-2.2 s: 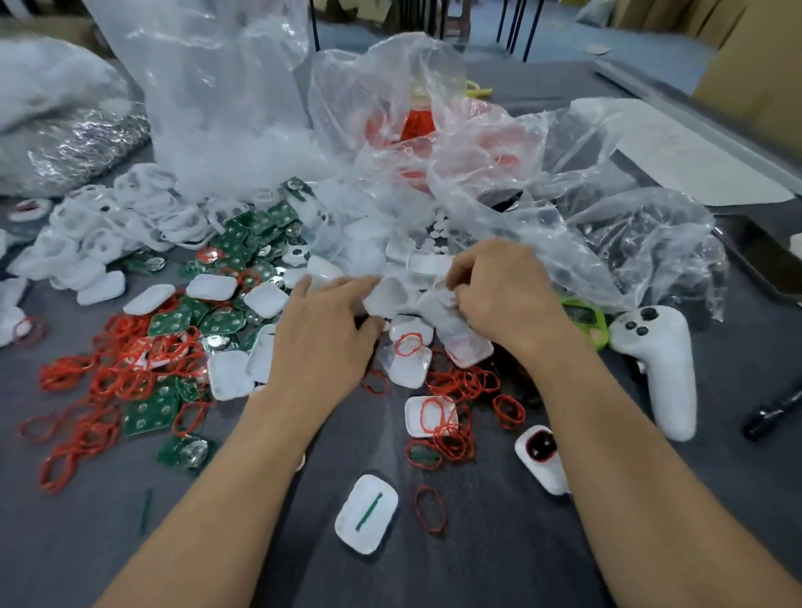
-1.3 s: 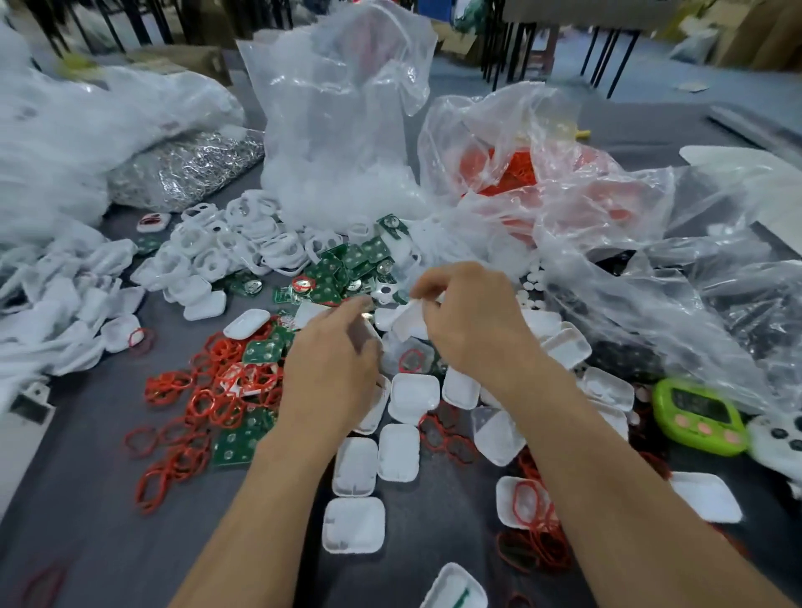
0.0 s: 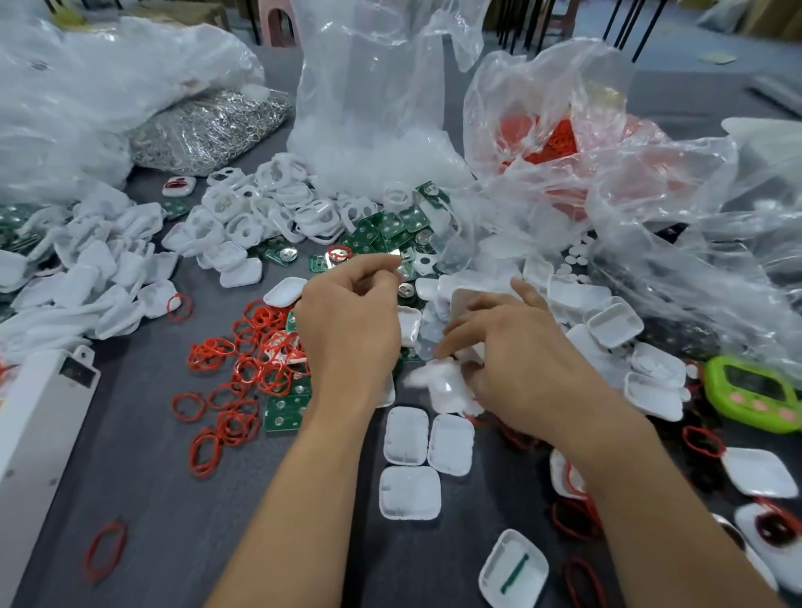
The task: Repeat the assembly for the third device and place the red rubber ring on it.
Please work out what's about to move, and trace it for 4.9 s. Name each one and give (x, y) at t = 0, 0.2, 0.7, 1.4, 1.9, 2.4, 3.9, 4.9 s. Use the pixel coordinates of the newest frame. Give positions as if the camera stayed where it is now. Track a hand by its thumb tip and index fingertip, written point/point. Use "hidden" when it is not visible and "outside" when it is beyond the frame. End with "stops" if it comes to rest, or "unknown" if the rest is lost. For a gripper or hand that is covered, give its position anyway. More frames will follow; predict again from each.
white plastic housing with cutouts: hidden (458, 317) (451, 301) (458, 308) (492, 321) (508, 324) (509, 333) (504, 320)
red rubber ring: hidden hidden hidden (508, 322) (517, 306) (513, 308) (514, 320) (510, 312)
white plastic back shell: (407, 326) (430, 444) stops
white plastic back shell: (445, 384) (478, 399) stops
left hand: (386, 273)/(406, 259) (435, 281)/(453, 269) (456, 312)/(455, 303) (453, 313)/(461, 293) (496, 304)/(520, 325) (482, 293)/(522, 299) (507, 329)/(528, 306) (514, 317)/(523, 292)
right hand: (454, 365)/(424, 355) (473, 321)/(464, 329) (519, 317)/(518, 329) (512, 307)/(509, 320) (521, 307)/(523, 295) (523, 297)/(523, 288) (532, 305)/(523, 302) (520, 300)/(527, 318)

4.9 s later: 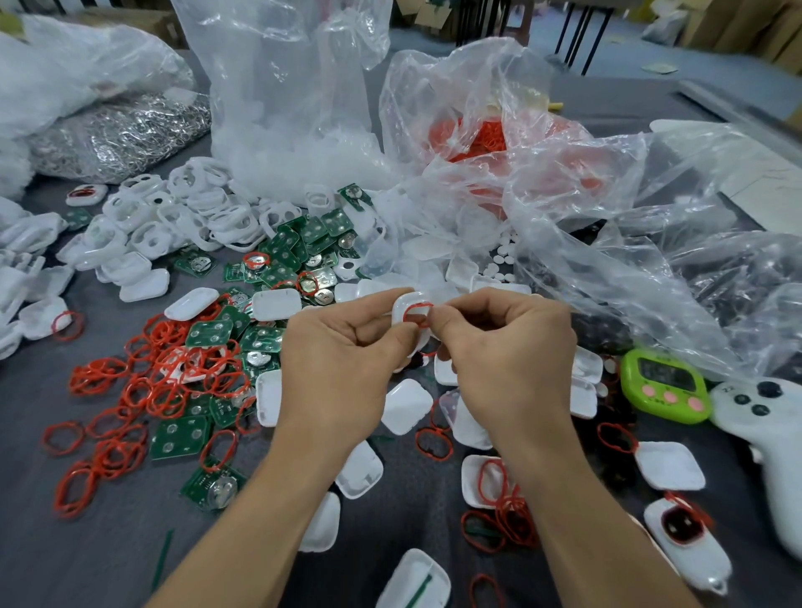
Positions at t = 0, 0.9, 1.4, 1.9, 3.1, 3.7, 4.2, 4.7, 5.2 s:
white plastic housing with cutouts: (411, 322) (410, 327) (425, 339) (408, 330) (404, 327) (420, 338) (425, 341) (428, 343) (422, 339)
red rubber ring: (417, 313) (415, 323) (427, 334) (408, 317) (405, 312) (421, 327) (424, 327) (429, 330) (420, 326)
black silicone pad: hidden hidden hidden hidden hidden hidden (474, 290) (453, 315) (461, 321)
left hand: (422, 318)/(426, 292) (411, 337)/(434, 300) (419, 352)/(447, 312) (407, 335)/(411, 294) (404, 317)/(420, 314) (428, 348)/(434, 316) (425, 347)/(443, 321) (426, 345)/(440, 320) (420, 344)/(428, 320)
right hand: (428, 301)/(435, 319) (422, 317)/(421, 325) (432, 345)/(431, 311) (411, 314)/(412, 307) (664, 221)/(630, 210) (630, 258)/(602, 270) (476, 298)/(481, 285) (454, 319)/(462, 311) (463, 337)/(475, 329)

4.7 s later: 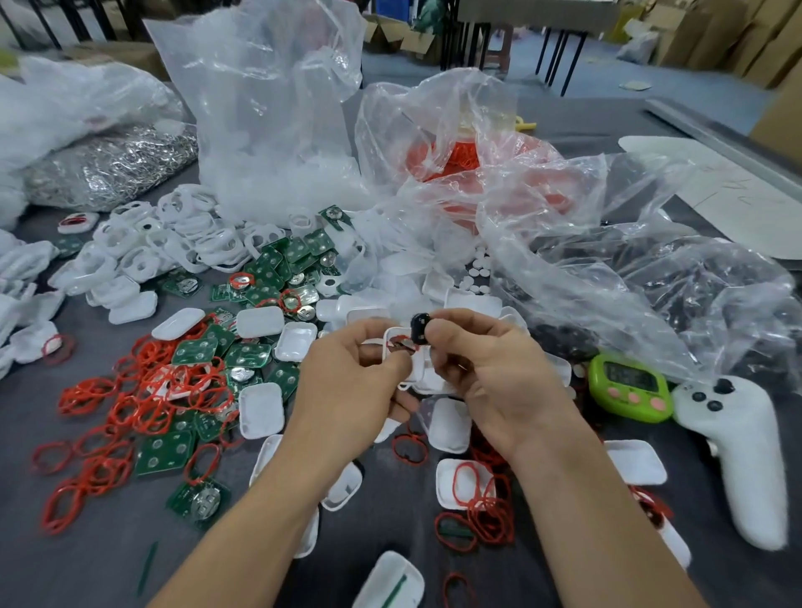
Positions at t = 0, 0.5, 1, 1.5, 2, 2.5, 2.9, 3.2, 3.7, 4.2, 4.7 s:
black silicone pad: (420, 327) (428, 332) (422, 334) (414, 344) (401, 338) (406, 339) (405, 335) (404, 337) (406, 337) (405, 332) (407, 343)
left hand: (401, 356)/(412, 333) (395, 355)/(401, 333) (397, 361)/(429, 334) (404, 358)/(434, 335) (396, 344)/(416, 331) (405, 345)/(427, 319) (405, 346)/(416, 319) (405, 355)/(416, 320) (407, 353)/(425, 328) (397, 335)/(417, 327) (401, 341)/(426, 329)
right hand: (421, 331)/(427, 323) (432, 347)/(441, 339) (409, 343)/(410, 321) (402, 355)/(400, 326) (403, 344)/(411, 317) (414, 348)/(417, 332) (412, 347)/(411, 327) (410, 352)/(408, 336) (413, 349)/(416, 340) (411, 330)/(419, 334) (416, 334)/(405, 320)

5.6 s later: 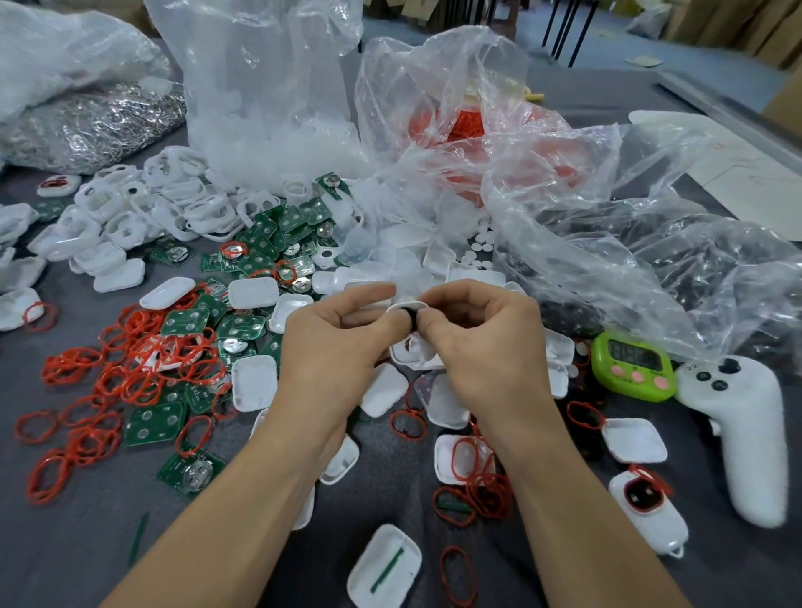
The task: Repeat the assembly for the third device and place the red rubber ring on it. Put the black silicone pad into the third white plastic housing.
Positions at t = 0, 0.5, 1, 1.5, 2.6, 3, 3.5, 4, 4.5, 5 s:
white plastic housing with cutouts: (410, 333) (402, 328) (416, 334) (410, 331) (414, 338) (411, 338) (397, 336) (397, 327) (383, 320) (306, 289)
black silicone pad: (410, 317) (403, 310) (414, 318) (405, 315) (413, 325) (411, 323) hidden hidden hidden (304, 277)
left hand: (412, 321)/(401, 292) (394, 312)/(400, 302) (402, 310)/(408, 311) (395, 303)/(394, 284) (406, 329)/(417, 315) (414, 322)/(426, 305) (397, 319)/(434, 293) (395, 301)/(417, 281) (382, 304)/(410, 298) (318, 286)/(326, 268)
right hand: (415, 311)/(417, 307) (408, 308)/(417, 298) (417, 308)/(424, 298) (410, 303)/(416, 298) (417, 320)/(418, 310) (417, 316)/(422, 310) (403, 318)/(394, 320) (404, 309)/(395, 318) (400, 308)/(385, 305) (387, 239)/(359, 241)

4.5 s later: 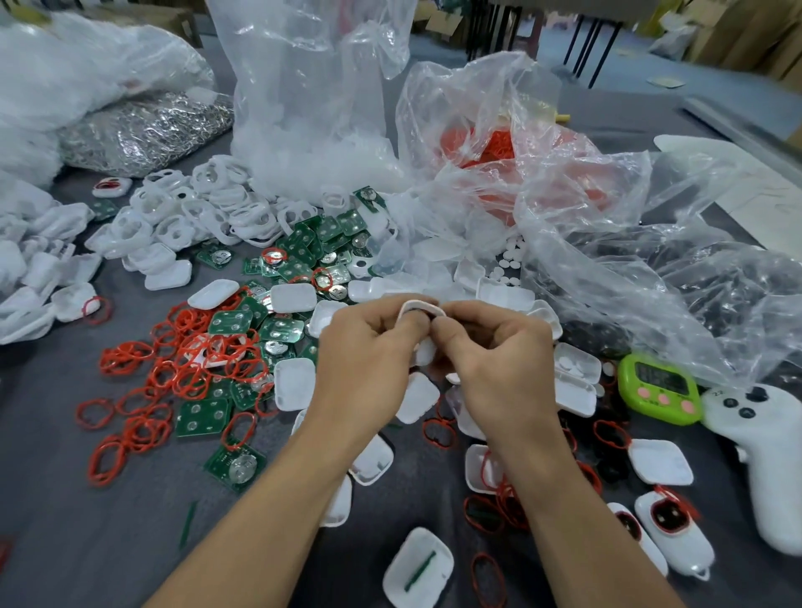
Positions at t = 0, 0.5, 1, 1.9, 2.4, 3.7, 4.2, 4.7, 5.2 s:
white plastic housing with cutouts: (421, 328) (345, 295) (362, 302) (401, 325) (416, 332) (433, 348) (443, 345) (459, 338) (456, 327)
black silicone pad: hidden (343, 283) (362, 289) (399, 313) (414, 321) (433, 335) (445, 336) (466, 327) (465, 319)
left hand: (421, 313)/(447, 309) (356, 293)/(365, 276) (376, 301)/(382, 282) (398, 291)/(428, 296) (398, 296)/(439, 306) (418, 291)/(459, 312) (417, 394)/(466, 323) (436, 344)/(454, 342) (432, 330)/(443, 330)
right hand: (437, 317)/(424, 314) (421, 250)/(393, 251) (485, 286)/(454, 288) (500, 250)/(489, 247) (449, 335)/(452, 325) (428, 352)/(427, 345) (430, 348)/(440, 334) (449, 340)/(461, 336) (478, 304)/(462, 319)

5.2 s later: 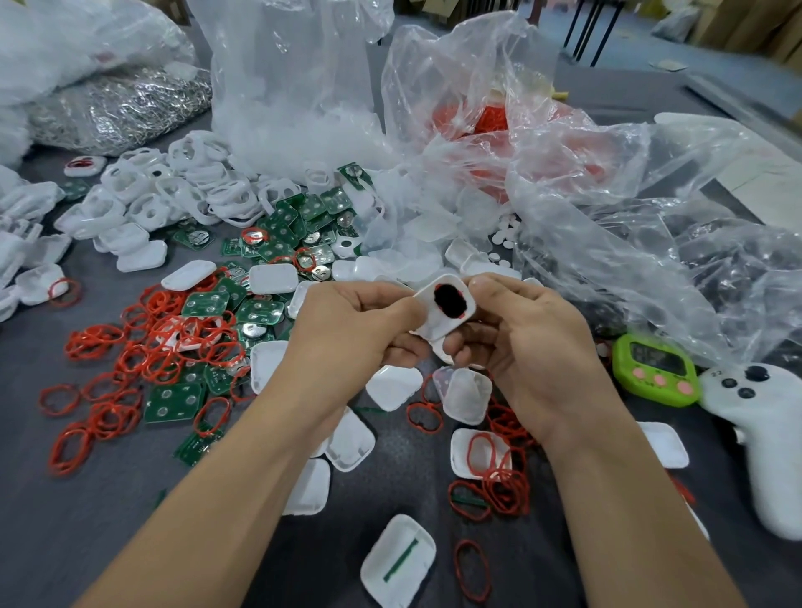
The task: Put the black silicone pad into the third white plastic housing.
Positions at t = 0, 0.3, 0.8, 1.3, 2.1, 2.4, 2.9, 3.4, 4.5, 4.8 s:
white plastic housing with cutouts: (441, 308) (437, 309) (439, 324) (436, 317) (292, 231) (296, 231) (375, 271) (393, 286) (365, 274) (400, 297)
black silicone pad: (450, 300) (445, 302) (442, 312) (437, 304) (290, 222) (293, 221) (374, 259) (392, 273) (365, 264) (398, 284)
green circuit board: hidden hidden hidden hidden hidden hidden (439, 283) (454, 279) (466, 332) (466, 332)
translucent plastic insert: hidden hidden hidden hidden hidden hidden hidden hidden (434, 272) (402, 306)
left hand: (416, 312)/(428, 312) (411, 296)/(435, 319) (425, 307)/(457, 320) (431, 301)/(464, 312) (274, 222)/(324, 218) (281, 224)/(327, 221) (355, 257)/(401, 264) (374, 271)/(416, 270) (346, 260)/(385, 268) (387, 281)/(428, 285)
right hand: (464, 283)/(446, 299) (460, 285)/(447, 300) (460, 275)/(454, 303) (453, 286)/(450, 291) (333, 243)/(328, 248) (356, 235)/(352, 229) (438, 293)/(447, 255) (463, 278)/(461, 264) (443, 270)/(452, 251) (420, 294)/(426, 289)

